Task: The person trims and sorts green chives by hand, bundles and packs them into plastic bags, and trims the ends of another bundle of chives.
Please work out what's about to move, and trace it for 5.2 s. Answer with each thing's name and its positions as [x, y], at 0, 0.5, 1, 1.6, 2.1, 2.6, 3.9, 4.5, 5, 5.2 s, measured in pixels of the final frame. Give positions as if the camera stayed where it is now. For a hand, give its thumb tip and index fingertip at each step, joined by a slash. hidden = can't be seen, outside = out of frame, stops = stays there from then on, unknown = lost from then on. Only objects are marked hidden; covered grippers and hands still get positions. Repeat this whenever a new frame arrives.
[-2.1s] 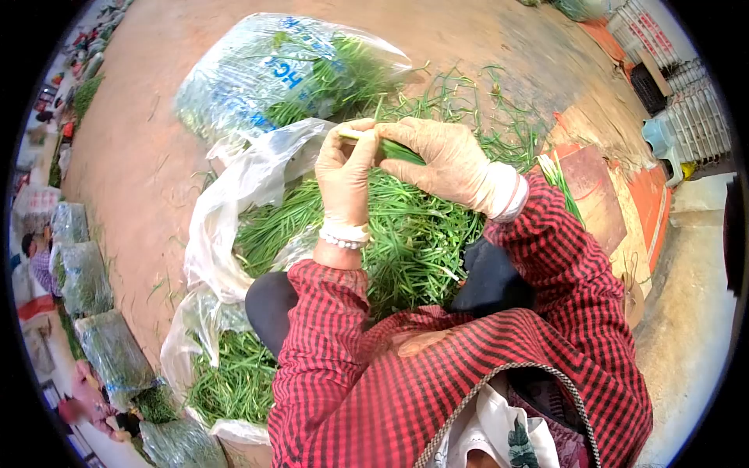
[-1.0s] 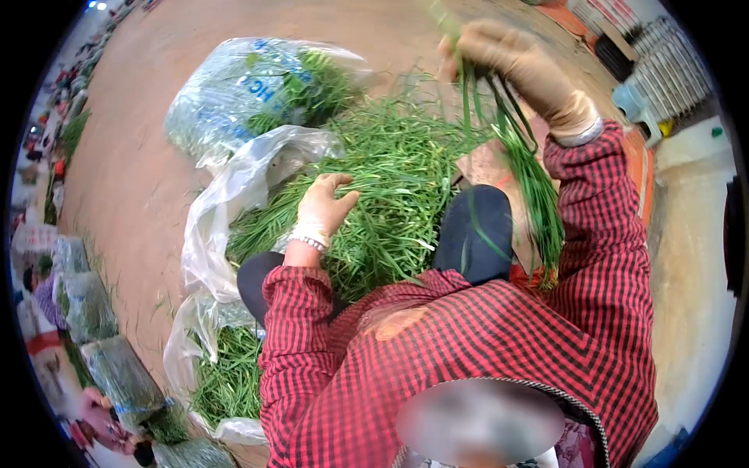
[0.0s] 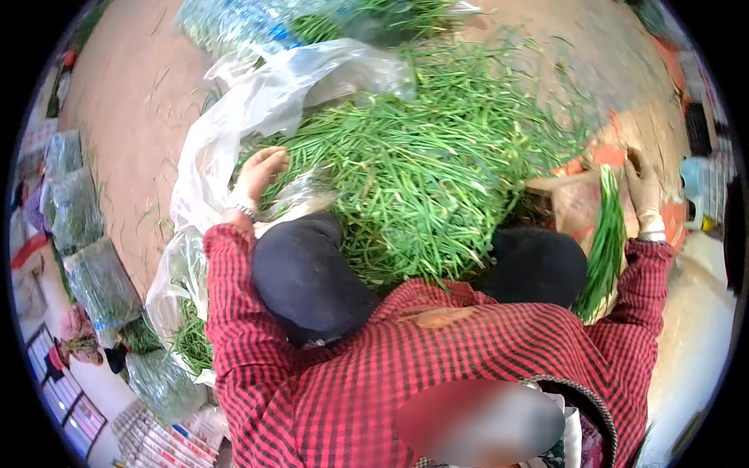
large bunch of chives: [322, 140] [339, 136] [332, 150] [226, 178] [382, 123] [365, 91] [367, 100] [397, 176] [392, 225] [367, 231]
left hand: [282, 153]/[285, 150] [336, 148]/[325, 109] [338, 148]/[331, 119] [241, 165]/[232, 148] [302, 50]/[325, 45] [331, 130]/[367, 114] [393, 140]/[417, 125] [405, 183]/[421, 188] [402, 364]/[416, 337] [371, 378]/[380, 352]
right hand: [627, 161]/[627, 150] [368, 171]/[376, 165] [373, 175]/[373, 168] [366, 133]/[366, 125] [367, 221]/[388, 96] [386, 104]/[377, 80] [413, 106]/[414, 84] [460, 222]/[433, 224] [523, 105]/[488, 89] [466, 120]/[461, 110]

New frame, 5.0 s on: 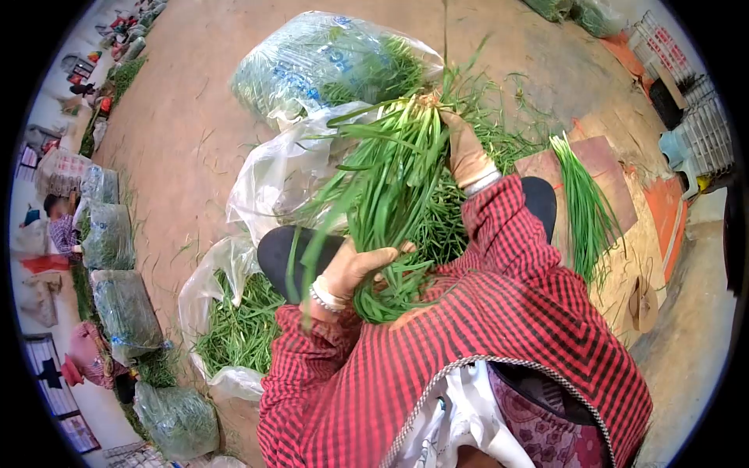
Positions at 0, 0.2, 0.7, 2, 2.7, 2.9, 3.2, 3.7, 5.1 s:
large bunch of chives: [390, 193] [377, 210] [344, 239] [365, 234] [402, 246] [395, 246] [355, 231] [368, 225] [362, 214]
left hand: [396, 249]/[407, 239] [377, 272]/[384, 263] [340, 295]/[351, 285] [370, 288]/[376, 276] [390, 297]/[393, 273] [388, 295]/[392, 276] [363, 285]/[363, 267] [366, 282]/[363, 259] [372, 272]/[364, 246]
right hand: [437, 100]/[424, 101] [422, 125]/[424, 125] [491, 114]/[494, 120] [431, 135]/[426, 139] [383, 154]/[387, 146] [448, 99]/[444, 108] [461, 158]/[470, 135] [429, 148]/[430, 140] [411, 175]/[406, 177]

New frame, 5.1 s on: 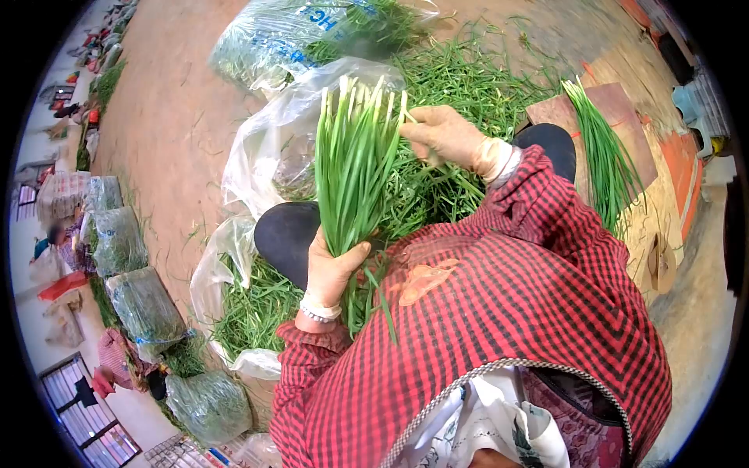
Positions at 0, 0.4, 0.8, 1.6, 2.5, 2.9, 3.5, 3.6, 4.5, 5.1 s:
large bunch of chives: [351, 181] [349, 186] [356, 189] [388, 212] [393, 207] [330, 193] [346, 189] [352, 190] [347, 194] [362, 201]
left hand: [368, 245]/[358, 217] [360, 248]/[353, 227] [364, 254]/[358, 230] [366, 288]/[368, 260] [369, 283]/[379, 255] [325, 246]/[348, 242] [347, 242]/[366, 232] [355, 251]/[367, 236] [358, 265]/[363, 241] [369, 267]/[372, 241]
right hand: [402, 131]/[397, 134] [404, 128]/[407, 88] [396, 166]/[388, 120] [412, 127]/[403, 124] [423, 114]/[415, 113] [446, 102]/[440, 104] [408, 116]/[414, 116] [434, 99]/[436, 104] [487, 45]/[492, 42] [420, 148]/[416, 141]

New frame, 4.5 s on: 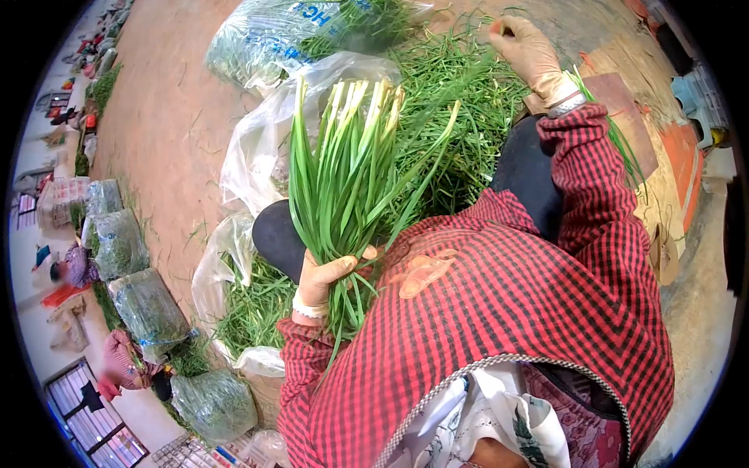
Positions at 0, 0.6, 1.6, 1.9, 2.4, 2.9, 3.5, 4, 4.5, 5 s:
large bunch of chives: [342, 190] [357, 195] [339, 189] [352, 184] [333, 173] [446, 89] [465, 112] [472, 121] [477, 124] [469, 133]
left hand: [354, 260]/[359, 236] [365, 262]/[368, 236] [343, 264]/[351, 241] [351, 261]/[359, 233] [350, 227]/[353, 204] [459, 158]/[422, 99] [378, 54]/[370, 22] [315, 89]/[305, 84] [368, 97]/[375, 87] [402, 92]/[398, 78]
right hand: [480, 35]/[485, 32] [414, 141]/[410, 134] [453, 83]/[443, 73] [410, 115]/[397, 116] [433, 150]/[437, 111] [424, 96]/[416, 94] [465, 154]/[457, 150] [476, 157]/[470, 152] [481, 160]/[473, 151] [475, 177]/[466, 168]

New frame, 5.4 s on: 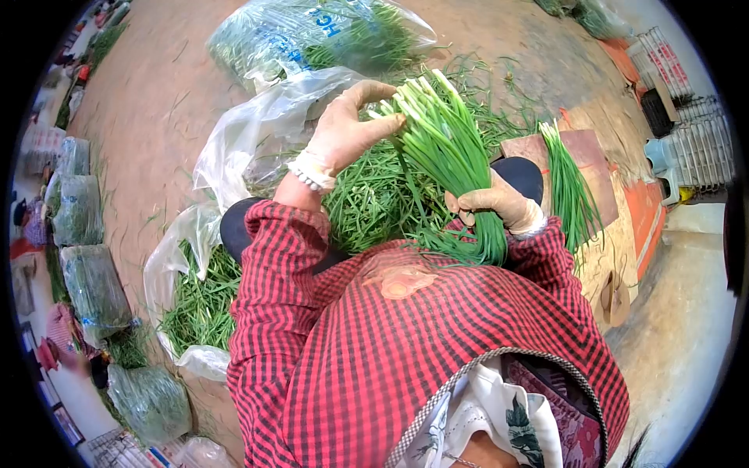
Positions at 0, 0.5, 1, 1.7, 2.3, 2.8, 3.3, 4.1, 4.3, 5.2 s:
large bunch of chives: [460, 164] [461, 160] [463, 155] [378, 152] [476, 162] [616, 140] [558, 205] hidden hidden [606, 166]
clear plastic bag: [255, 135] [255, 135] [255, 135] [255, 135] [255, 135] [255, 135] [255, 135] [176, 121] [160, 118] [163, 111]
left hand: [400, 120]/[394, 93] [337, 73]/[340, 65] [407, 135]/[410, 103] [328, 77]/[335, 61] [436, 109]/[438, 99] [574, 87]/[543, 27] [273, 113]/[280, 102] [184, 203]/[165, 213] [168, 181]/[173, 188] [156, 188]/[152, 168]
right hand: [459, 204]/[453, 200] [469, 203]/[453, 194] [473, 198]/[447, 181] [403, 183]/[404, 122] [447, 75]/[412, 60] [503, 140]/[511, 59] [558, 170]/[567, 150] [348, 74]/[356, 48] [290, 79]/[298, 81] [384, 300]/[389, 273]

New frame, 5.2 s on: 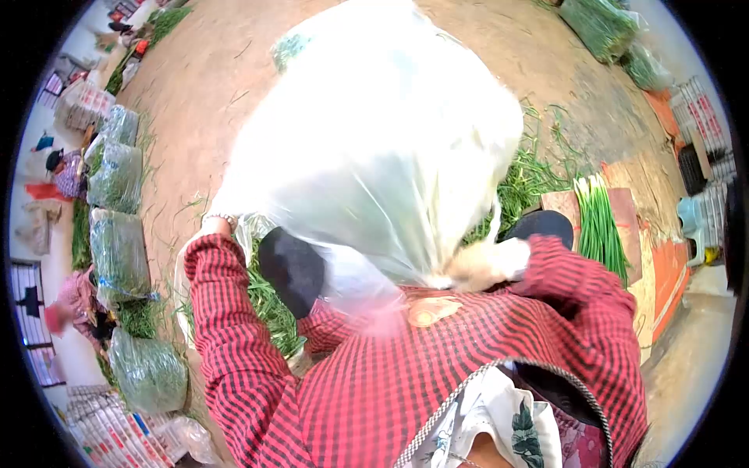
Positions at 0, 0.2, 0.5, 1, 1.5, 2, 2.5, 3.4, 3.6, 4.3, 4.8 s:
clear plastic bag: [374, 152] [416, 144] [440, 131] [436, 102] [402, 202] [476, 165] [368, 197] [258, 429] [254, 428] [248, 425] [248, 425]
open bag of chive trimmings: [260, 307] [260, 307] [260, 307] [260, 307] [260, 307] [260, 307] [260, 307] [260, 307] [260, 307] [222, 272] [203, 247]
left hand: [260, 183]/[255, 165] [295, 156]/[284, 148] [384, 145]/[368, 129] [390, 107]/[390, 109] [404, 144]/[412, 150] [322, 109]/[349, 110] [433, 191]/[424, 146] [268, 407]/[272, 408] [269, 394]/[278, 391] [257, 309]/[256, 302] [230, 311]/[237, 307]
right hand: [450, 294]/[449, 280] [466, 219]/[470, 215] [520, 128]/[531, 129] [490, 67]/[484, 62] [455, 195]/[459, 163] [576, 79]/[563, 69] [391, 186]/[376, 161] [407, 199]/[402, 198] [411, 210]/[407, 208] [423, 247]/[419, 239] [441, 202]/[438, 202]

